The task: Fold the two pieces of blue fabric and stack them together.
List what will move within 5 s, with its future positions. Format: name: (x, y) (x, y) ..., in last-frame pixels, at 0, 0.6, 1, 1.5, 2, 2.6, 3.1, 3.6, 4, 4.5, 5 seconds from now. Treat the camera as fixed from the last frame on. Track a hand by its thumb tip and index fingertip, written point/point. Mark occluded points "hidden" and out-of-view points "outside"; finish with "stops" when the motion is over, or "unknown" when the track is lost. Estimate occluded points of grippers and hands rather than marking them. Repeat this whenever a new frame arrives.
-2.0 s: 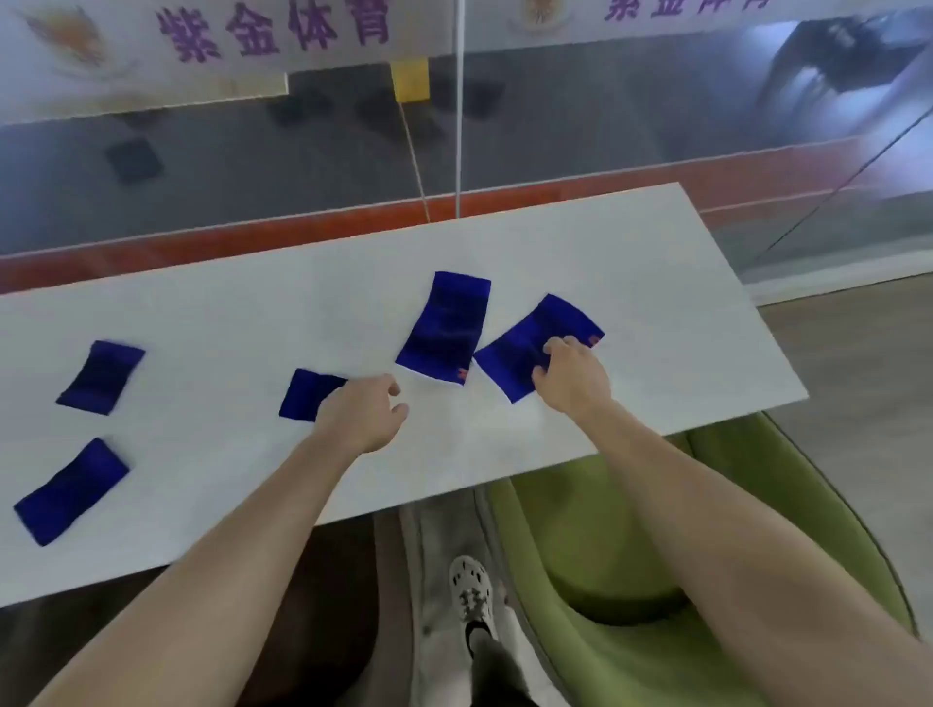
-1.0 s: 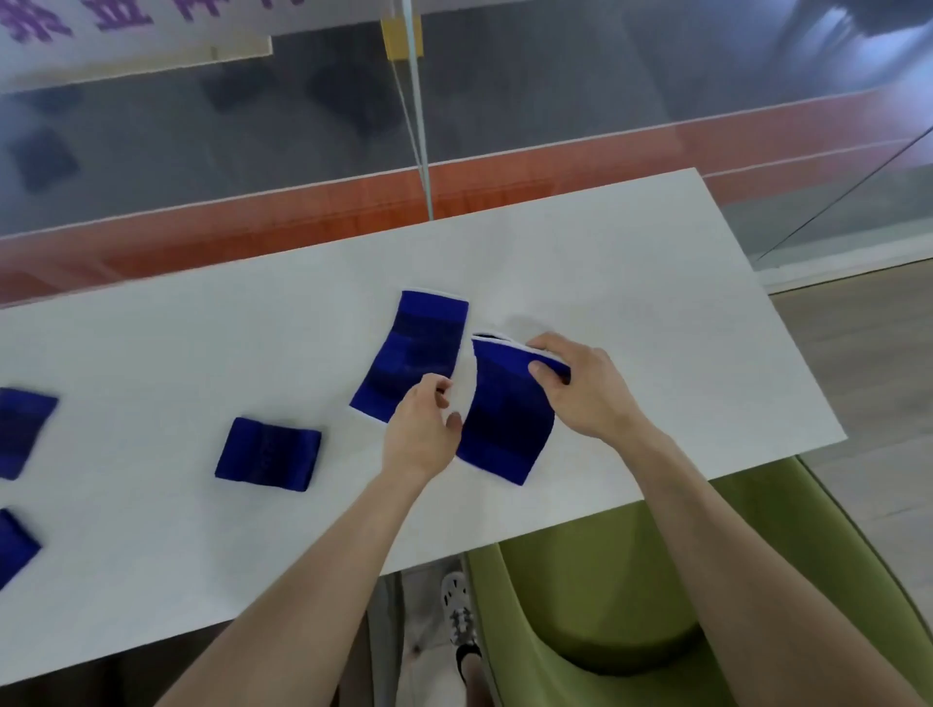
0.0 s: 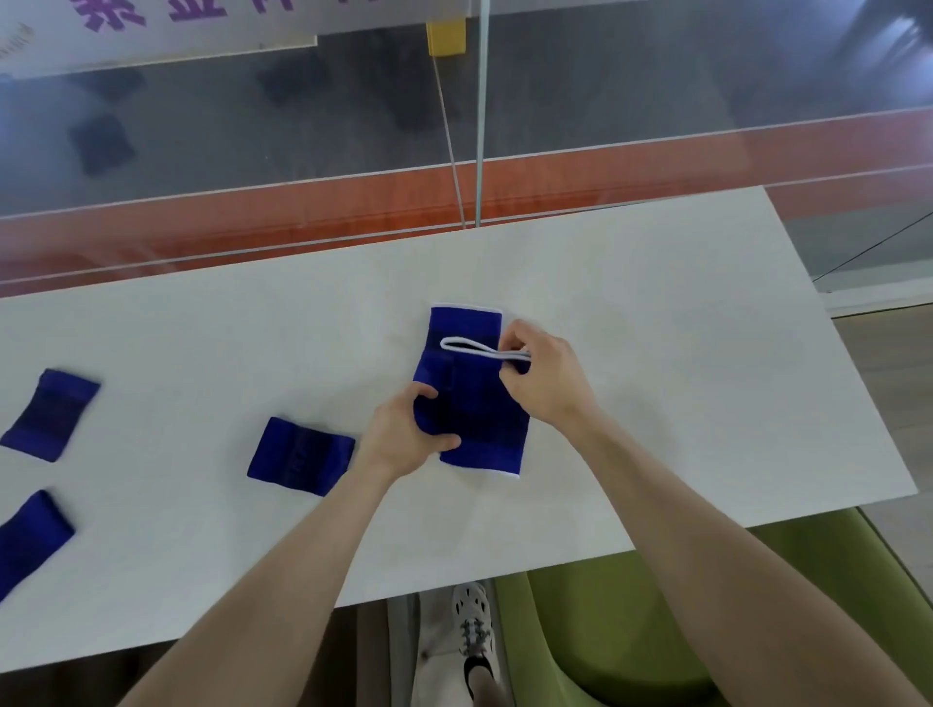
large blue fabric sleeve with white trim: (487, 411) (458, 406) (458, 411) (477, 446) (477, 463) (489, 454) (557, 428) (519, 452) (504, 408) (507, 449) (511, 454)
large blue fabric sleeve with white trim: (453, 367) (449, 392) (459, 415) (472, 453) (477, 466) (486, 459) (432, 443) (405, 424) (478, 449) (505, 445) (509, 449)
left hand: (457, 441)/(435, 397) (407, 429)/(399, 426) (407, 442)/(403, 430) (410, 427)/(413, 447) (412, 463)/(418, 441) (418, 428)/(414, 426) (380, 436)/(376, 438) (467, 402)/(468, 391) (428, 454)/(399, 441) (446, 414)/(435, 406) (455, 432)/(442, 434)
right hand: (519, 370)/(509, 361) (488, 346)/(480, 339) (488, 351)/(484, 353) (532, 416)/(540, 411) (527, 409)/(546, 415) (561, 416)/(568, 418) (641, 417)/(629, 425) (554, 403)/(544, 421) (549, 450)/(551, 451) (578, 459)/(584, 483) (570, 455)/(591, 458)

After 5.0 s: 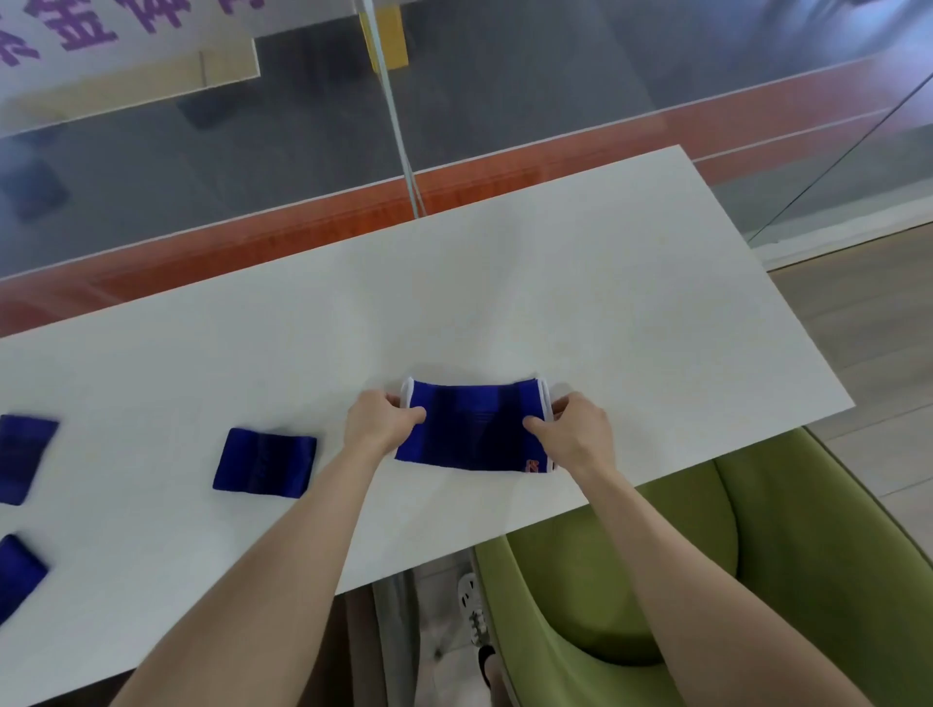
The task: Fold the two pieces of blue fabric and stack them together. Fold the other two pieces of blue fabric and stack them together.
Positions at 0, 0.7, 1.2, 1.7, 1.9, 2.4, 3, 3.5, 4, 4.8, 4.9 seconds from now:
large blue fabric sleeve with white trim: (475, 427) (309, 513) outside outside outside outside outside outside outside outside outside
large blue fabric sleeve with white trim: (474, 424) (307, 520) outside outside outside outside outside outside outside outside outside
left hand: (418, 415)/(407, 419) (222, 572)/(255, 514) outside outside outside outside outside outside outside outside outside
right hand: (530, 419)/(550, 419) (379, 467)/(388, 448) outside outside outside outside outside outside outside outside outside

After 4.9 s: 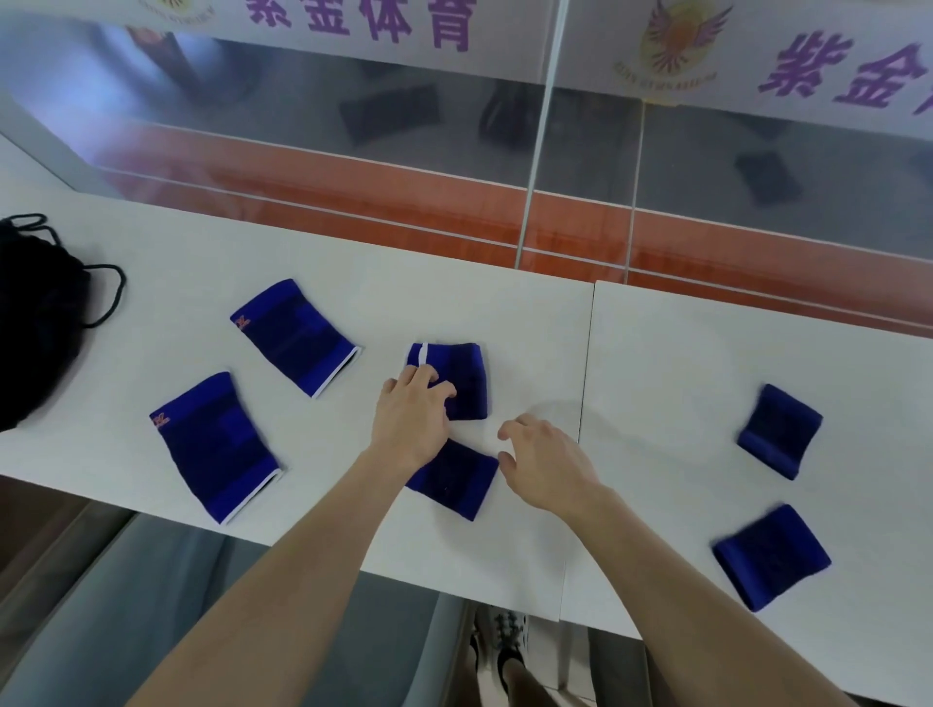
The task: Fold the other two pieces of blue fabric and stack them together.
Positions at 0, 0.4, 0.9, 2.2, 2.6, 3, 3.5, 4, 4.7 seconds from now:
large blue fabric sleeve with white trim: (294, 337) (294, 337) (294, 337) (284, 382) (264, 453) (265, 457) (271, 444) (279, 441) (279, 443)
large blue fabric sleeve with white trim: (216, 446) (216, 446) (216, 446) (260, 458) (269, 455) (265, 460) (270, 447) (278, 444) (278, 446)
left hand: (441, 406)/(450, 386) (430, 418)/(442, 396) (303, 484)/(309, 468) (209, 402)/(222, 412) (194, 438)/(198, 427) (197, 444)/(195, 433) (196, 431)/(191, 423) (213, 435)/(195, 430) (210, 430)/(193, 434)
right hand: (507, 447)/(506, 432) (493, 445)/(492, 430) (404, 454)/(403, 439) (296, 384)/(293, 354) (311, 447)/(305, 430) (322, 441)/(336, 428) (328, 424)/(342, 410) (336, 426)/(353, 419) (333, 434)/(352, 433)

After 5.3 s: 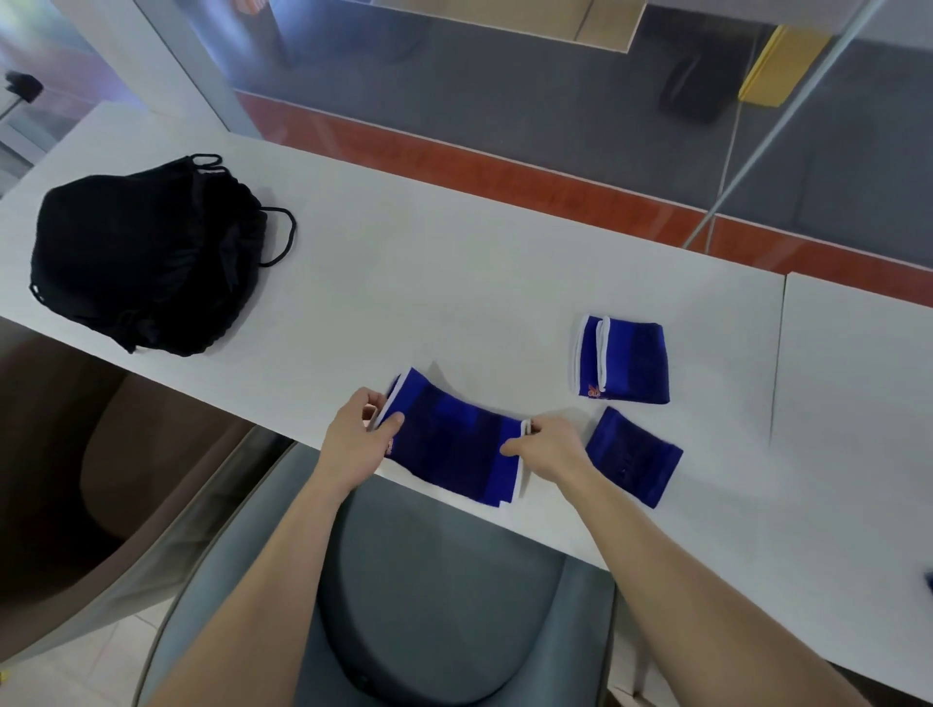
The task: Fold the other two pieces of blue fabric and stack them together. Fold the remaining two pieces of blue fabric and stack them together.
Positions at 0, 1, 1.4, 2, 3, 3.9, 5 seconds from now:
large blue fabric sleeve with white trim: (453, 439) (706, 527) (722, 520) (671, 484) (657, 388) (621, 359) (608, 358)
large blue fabric sleeve with white trim: (450, 443) (708, 533) (727, 526) (674, 489) (656, 389) (620, 360) (607, 359)
small dark blue fabric band: (634, 456) (634, 456) (634, 456) (634, 456) (634, 456) (634, 456) (765, 505)
left hand: (397, 412)/(386, 412) (699, 540)/(678, 512) (692, 476)/(666, 452) (633, 463)/(600, 431) (629, 372)/(613, 391) (588, 353)/(574, 340) (743, 495)/(737, 474)
right hand: (501, 451)/(521, 453) (725, 488)/(691, 481) (761, 517)/(746, 475) (700, 494)/(697, 467) (678, 395)/(667, 381) (655, 364)/(662, 362) outside

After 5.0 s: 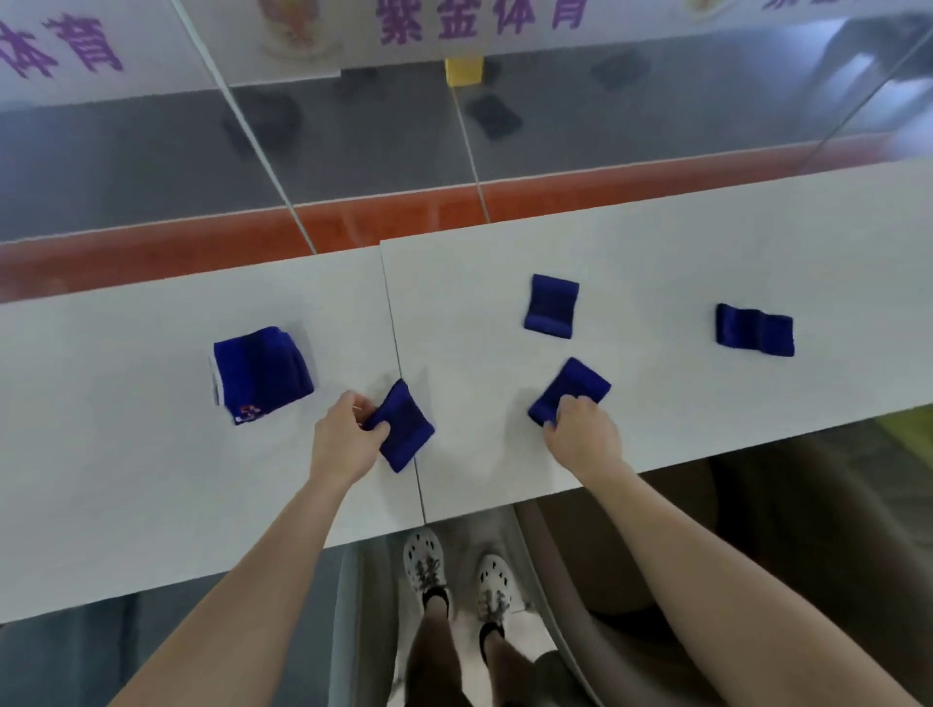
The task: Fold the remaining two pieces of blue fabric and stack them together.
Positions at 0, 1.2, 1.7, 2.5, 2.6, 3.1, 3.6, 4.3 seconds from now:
small dark blue fabric band: (399, 424) (446, 438) (542, 404) (549, 392) stops
small dark blue fabric band: (569, 392) (553, 438) (674, 439) (658, 402) stops
small dark blue fabric band: (551, 306) (551, 306) (551, 306) (551, 306) (561, 307) (556, 309) (547, 376) (548, 379)
left hand: (385, 426)/(374, 413) (420, 435)/(436, 407) (530, 387)/(538, 378) (532, 331)/(521, 329) (541, 318)/(518, 313) (536, 322)/(529, 314) (524, 378)/(534, 369) (524, 381)/(536, 362)
right hand: (553, 422)/(565, 419) (567, 424)/(572, 408) (691, 425)/(690, 413) (686, 401)/(681, 388) (684, 399)/(679, 386) (645, 376)/(651, 365) (574, 384)/(579, 376) (577, 374)/(564, 373)

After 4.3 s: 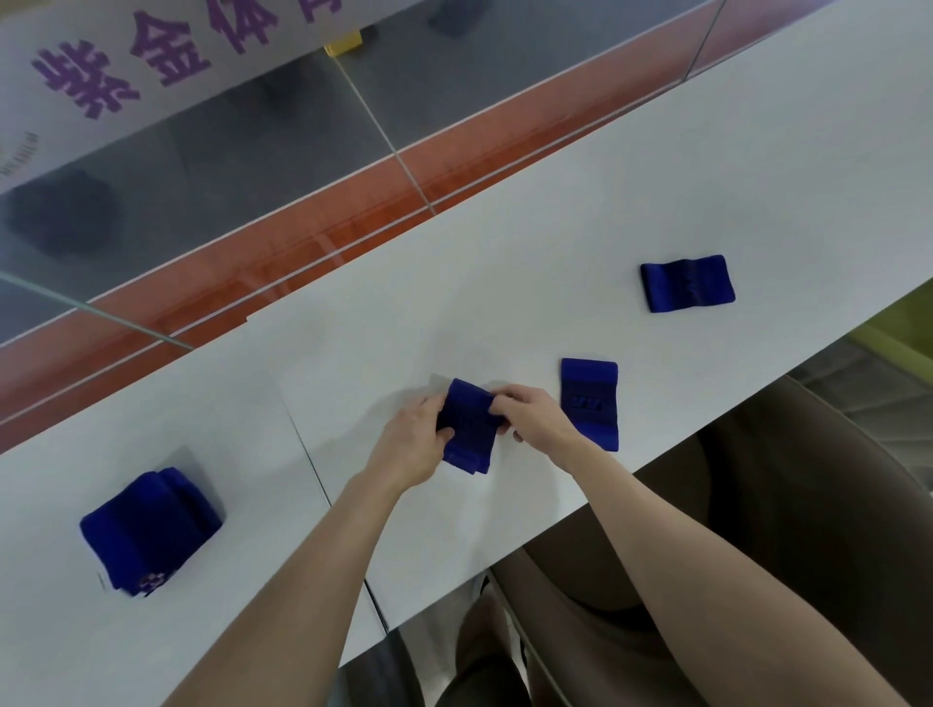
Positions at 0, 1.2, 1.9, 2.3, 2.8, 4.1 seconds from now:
small dark blue fabric band: (471, 430) (338, 602) (173, 656) (154, 679) (180, 670) (233, 572)
small dark blue fabric band: (466, 424) (335, 629) (133, 697) outside outside (211, 589)
left hand: (446, 428)/(454, 400) (262, 596)/(308, 565) outside/(80, 681) outside outside/(124, 679) (216, 618)/(209, 601)
right hand: (498, 405)/(485, 407) (352, 556)/(348, 557) (193, 621)/(211, 663) (172, 665)/(220, 672) (167, 674)/(182, 653) (266, 586)/(260, 562)

